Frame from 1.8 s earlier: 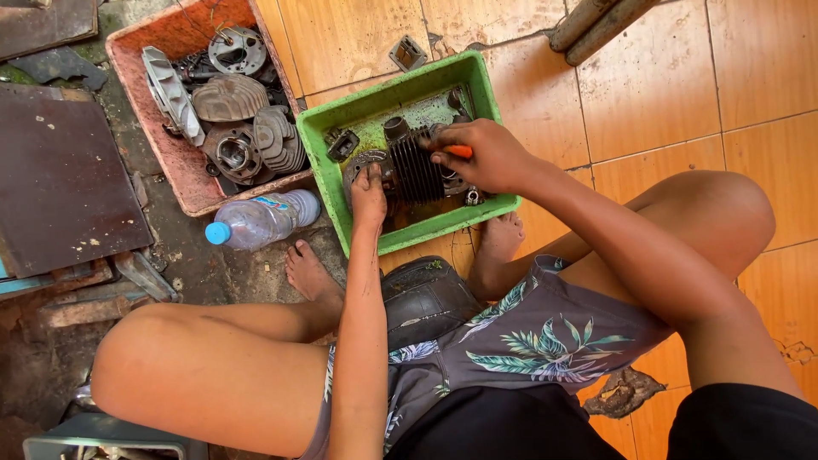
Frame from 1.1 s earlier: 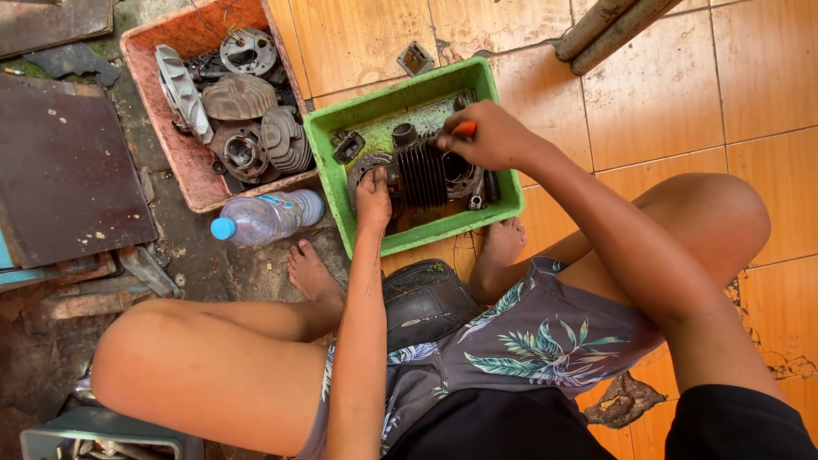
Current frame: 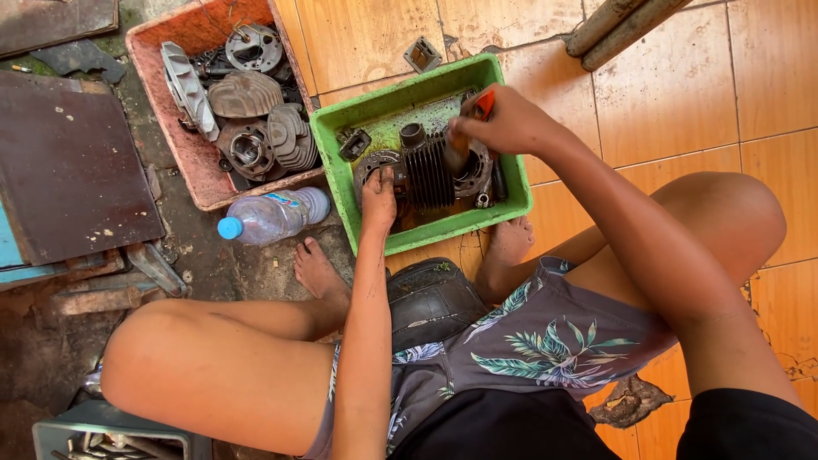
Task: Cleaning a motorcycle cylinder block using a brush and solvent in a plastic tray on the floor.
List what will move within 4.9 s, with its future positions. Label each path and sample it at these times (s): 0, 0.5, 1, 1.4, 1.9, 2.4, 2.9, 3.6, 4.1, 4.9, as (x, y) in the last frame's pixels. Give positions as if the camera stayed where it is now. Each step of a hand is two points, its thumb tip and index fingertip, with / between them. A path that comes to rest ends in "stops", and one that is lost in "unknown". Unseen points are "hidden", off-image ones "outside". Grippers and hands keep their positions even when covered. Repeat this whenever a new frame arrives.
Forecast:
orange-handled paintbrush: (468, 126) (472, 127) (466, 120) (464, 131) (454, 141) (456, 152) (446, 147) (447, 157) (445, 157) (451, 145)
left hand: (391, 164)/(381, 163) (391, 169)/(388, 167) (391, 171)/(396, 168) stops
right hand: (457, 127)/(462, 134) (462, 127)/(474, 146) (453, 121)/(450, 127) (449, 122)/(456, 142) (446, 145)/(444, 147) (446, 157)/(451, 155) (437, 148)/(442, 147) (438, 162)/(440, 163) (438, 159)/(445, 161) (443, 147)/(449, 152)

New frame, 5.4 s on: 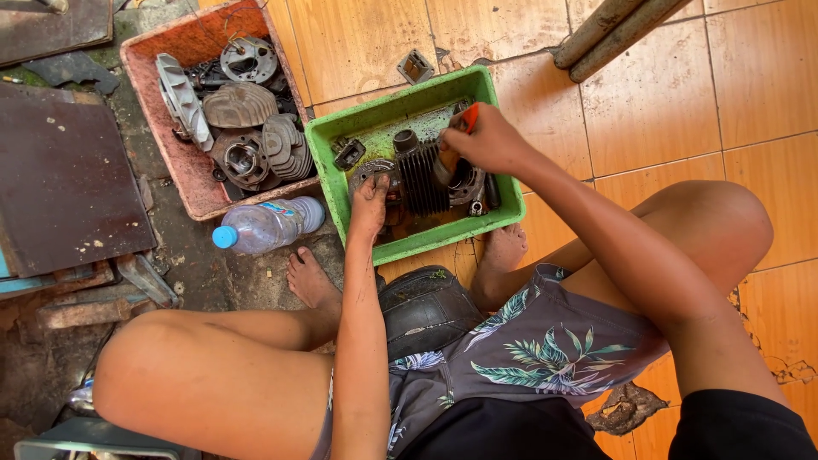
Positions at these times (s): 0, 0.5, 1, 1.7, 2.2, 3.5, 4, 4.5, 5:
orange-handled paintbrush: (455, 141) (454, 121) (463, 105) (469, 160) (467, 191) (473, 191) (470, 186) (468, 177) (473, 176)
left hand: (385, 176)/(392, 180) (388, 178)/(380, 175) (391, 177)/(384, 174) (382, 176)/(388, 178) (383, 174)/(389, 174) (380, 177)/(387, 179) (389, 172)/(373, 178) (388, 177)/(375, 180) (393, 183)/(392, 178)
right hand: (447, 142)/(449, 147) (445, 111)/(444, 127) (454, 97)/(457, 91) (460, 157)/(453, 157) (463, 190)/(463, 191) (451, 150)/(457, 172) (428, 168)/(454, 174) (428, 159)/(452, 167) (431, 169)/(453, 177)

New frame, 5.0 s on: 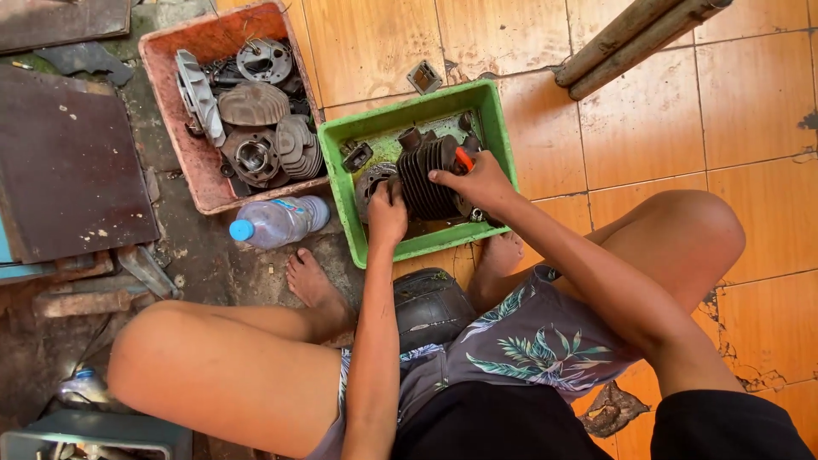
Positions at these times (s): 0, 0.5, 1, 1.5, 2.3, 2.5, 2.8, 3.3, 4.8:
orange-handled paintbrush: (474, 179) (479, 190) (472, 187) (459, 197) (451, 149) (478, 126) (504, 140) (475, 183) (468, 162)
left hand: (397, 183)/(396, 179) (393, 173)/(404, 180) (448, 182)/(414, 168) (433, 197)/(400, 183) (418, 196)/(389, 179) (411, 192)/(383, 178) (403, 192)/(378, 180) (392, 192)/(370, 189) (416, 183)/(384, 172)
right hand: (435, 171)/(454, 179) (448, 174)/(467, 189) (440, 166)/(459, 178) (432, 181)/(441, 190) (442, 164)/(440, 172) (466, 137)/(460, 155) (495, 120)/(493, 139) (471, 205)/(474, 184) (452, 178)/(461, 174)

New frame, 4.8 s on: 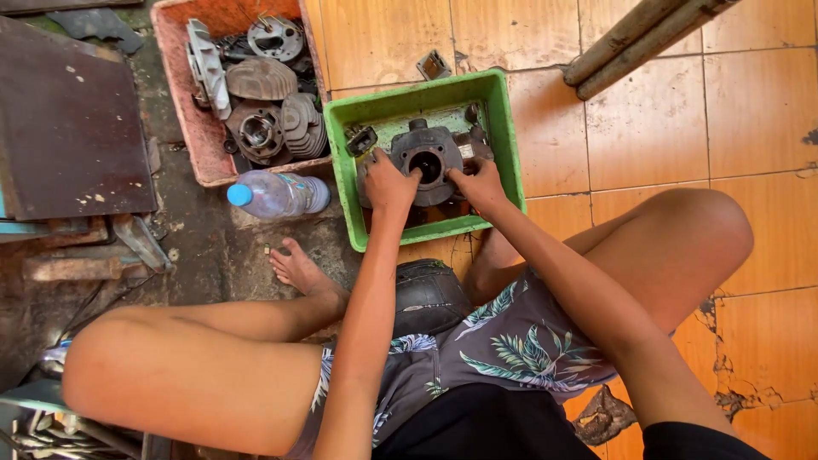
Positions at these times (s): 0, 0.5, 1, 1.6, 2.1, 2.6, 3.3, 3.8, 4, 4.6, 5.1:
orange-handled paintbrush: (468, 156) (468, 156) (468, 156) (468, 156) (468, 156) (468, 156) (468, 156) (463, 159) (476, 149) (458, 172) (469, 181)
left hand: (415, 170)/(383, 157) (407, 174)/(389, 172) (410, 173)/(393, 174) (414, 169)/(390, 165) (408, 169)/(387, 166) (397, 171)/(391, 176) (403, 168)/(395, 173) (405, 163)/(392, 168) (403, 165)/(384, 166) (358, 155)/(340, 153) (266, 202)/(240, 202)
right hand: (451, 167)/(461, 165) (434, 169)/(459, 170) (435, 169)/(459, 166) (441, 170)/(461, 167) (473, 138)/(467, 151) (472, 157)/(473, 153) (467, 163)/(472, 158) (447, 196)/(479, 165) (457, 188)/(490, 156) (459, 174)/(474, 150) (321, 193)/(324, 229)

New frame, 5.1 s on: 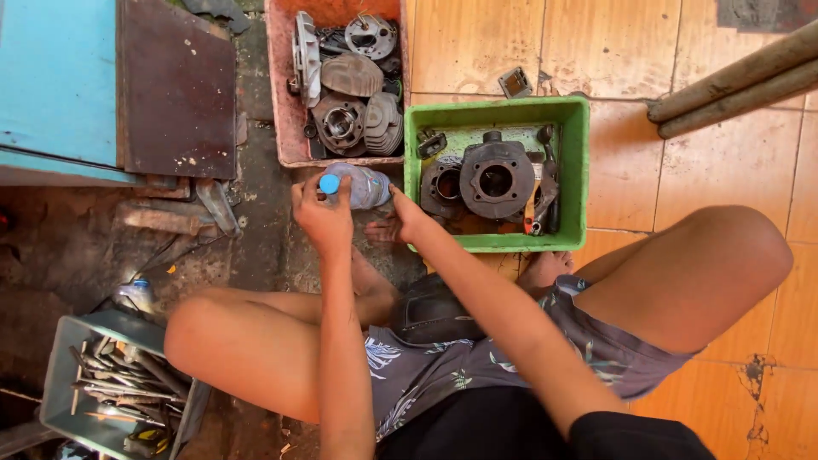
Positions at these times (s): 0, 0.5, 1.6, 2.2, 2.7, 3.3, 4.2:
clear plastic bottle with blue cap: (357, 188) (340, 178) (551, 60) (549, 91) (538, 76) (503, 84) (356, 203)
left hand: (348, 179)/(326, 175) (347, 208)/(325, 202) (490, 118)/(485, 85) (479, 113)/(463, 90) (484, 107)/(458, 90) (460, 114)/(432, 68) (364, 146)/(362, 155)
right hand: (392, 180)/(384, 215) (348, 146)/(336, 166) (527, 112)/(584, 30) (525, 125)/(571, 62) (532, 126)/(584, 55) (509, 66)/(519, 86) (374, 178)/(368, 208)

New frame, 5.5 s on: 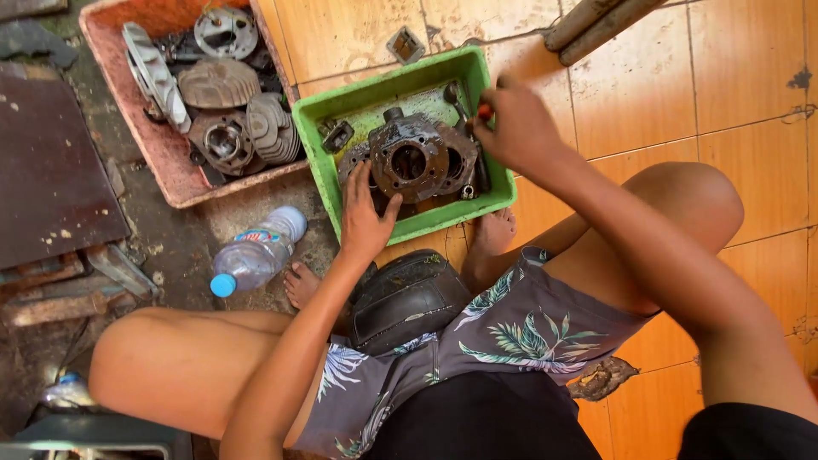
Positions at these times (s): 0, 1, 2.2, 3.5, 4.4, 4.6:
orange-handled paintbrush: (482, 118) (390, 129) (384, 158) (430, 115) (393, 166) (393, 145)
left hand: (399, 196)/(366, 162) (392, 190)/(372, 174) (406, 217)/(374, 169) (367, 217)/(364, 170) (409, 203)/(365, 152) (410, 202)/(364, 153)
right hand: (482, 123)/(486, 117) (395, 147)/(393, 140) (391, 177)/(392, 172) (430, 122)/(431, 122) (401, 180)/(390, 173) (394, 156)/(388, 147)

